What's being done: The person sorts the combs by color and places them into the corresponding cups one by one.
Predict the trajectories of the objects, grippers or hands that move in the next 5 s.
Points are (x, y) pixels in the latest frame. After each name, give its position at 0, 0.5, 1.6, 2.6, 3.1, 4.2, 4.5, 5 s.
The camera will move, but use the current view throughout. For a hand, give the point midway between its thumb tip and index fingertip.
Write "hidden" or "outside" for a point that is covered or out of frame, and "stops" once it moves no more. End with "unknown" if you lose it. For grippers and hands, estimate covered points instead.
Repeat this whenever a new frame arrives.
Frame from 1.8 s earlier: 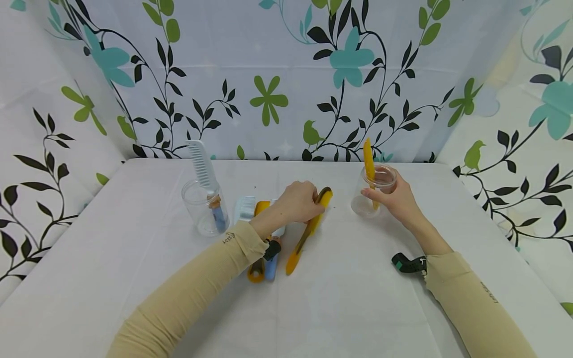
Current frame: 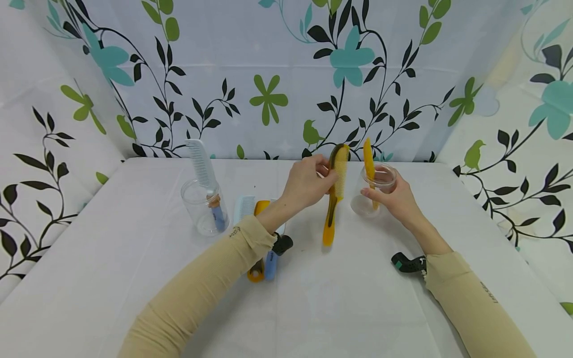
amber yellow comb: (335, 194) (340, 182) (337, 154) (333, 134) (343, 138) (360, 153) (365, 160) (370, 165)
left hand: (328, 172) (330, 162) (319, 143) (315, 130) (324, 133) (345, 149) (351, 155) (358, 162)

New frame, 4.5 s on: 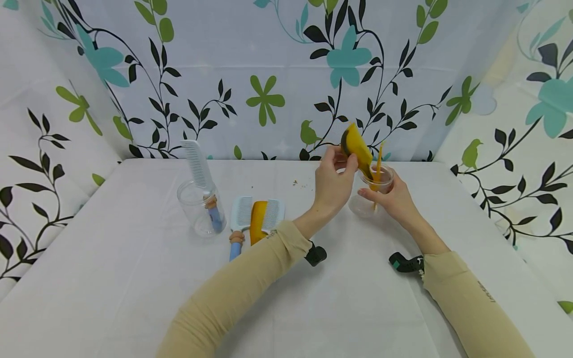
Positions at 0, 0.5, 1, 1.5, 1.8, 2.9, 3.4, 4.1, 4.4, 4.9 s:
amber yellow comb: (363, 160) (367, 165) (373, 170) (370, 174) (364, 173) stops
left hand: (348, 155) (355, 162) (362, 166) (360, 170) (358, 172) (314, 162) (273, 164) (188, 170) (180, 170) (199, 183)

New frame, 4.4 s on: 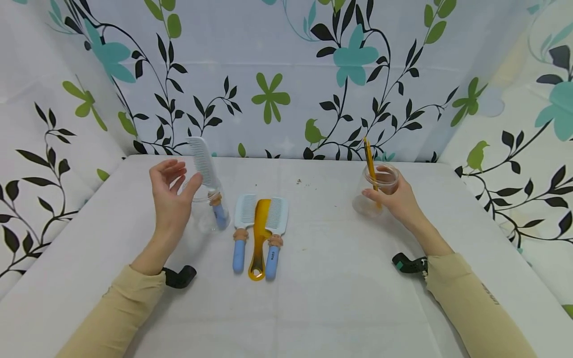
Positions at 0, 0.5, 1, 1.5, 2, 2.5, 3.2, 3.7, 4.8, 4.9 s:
left hand: (185, 167) (204, 180) stops
right hand: (366, 179) (366, 178) (372, 168) (376, 153) (326, 179) (292, 199) (278, 208) (272, 211) (268, 206) (269, 204)

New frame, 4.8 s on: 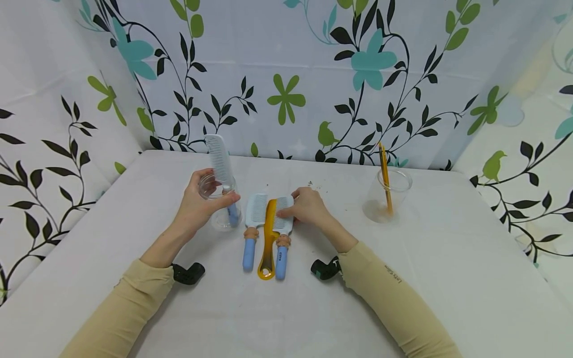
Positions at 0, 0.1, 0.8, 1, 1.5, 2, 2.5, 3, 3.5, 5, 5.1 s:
pale blue comb with blue handle: (284, 238) (284, 238) (284, 230) (282, 225) (274, 213) (265, 200) (257, 180) (251, 168) (250, 158) (221, 186) (220, 187)
right hand: (280, 206) (281, 204) (284, 194) (284, 188) (281, 174) (277, 160) (277, 143) (275, 132) (276, 127) (228, 152) (226, 153)

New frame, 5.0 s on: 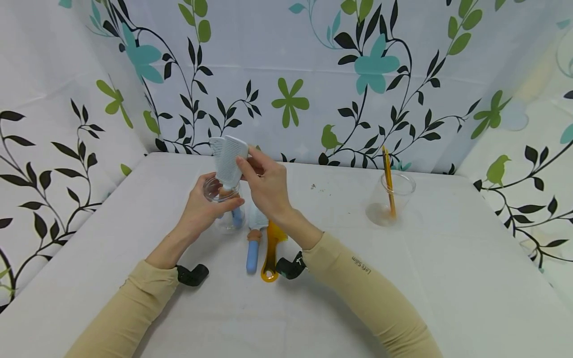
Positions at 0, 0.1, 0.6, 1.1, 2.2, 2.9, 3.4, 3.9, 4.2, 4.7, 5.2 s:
right hand: (233, 153) (231, 155) (227, 161) (225, 169) (228, 175) (255, 175) (287, 170) (328, 161) (367, 155) (391, 158) (380, 175)

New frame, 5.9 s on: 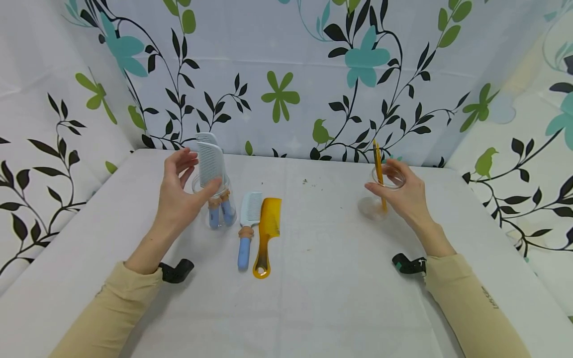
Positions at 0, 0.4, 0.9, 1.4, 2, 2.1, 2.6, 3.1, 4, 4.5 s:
amber yellow comb: (265, 237) (265, 237) (265, 237) (270, 238) (270, 238) (272, 237) (274, 236) (274, 235) (281, 232) (285, 231)
left hand: (200, 166) (199, 163) (262, 199) (271, 226) (268, 232) (269, 232) (274, 228) (273, 225) (284, 217) (289, 221)

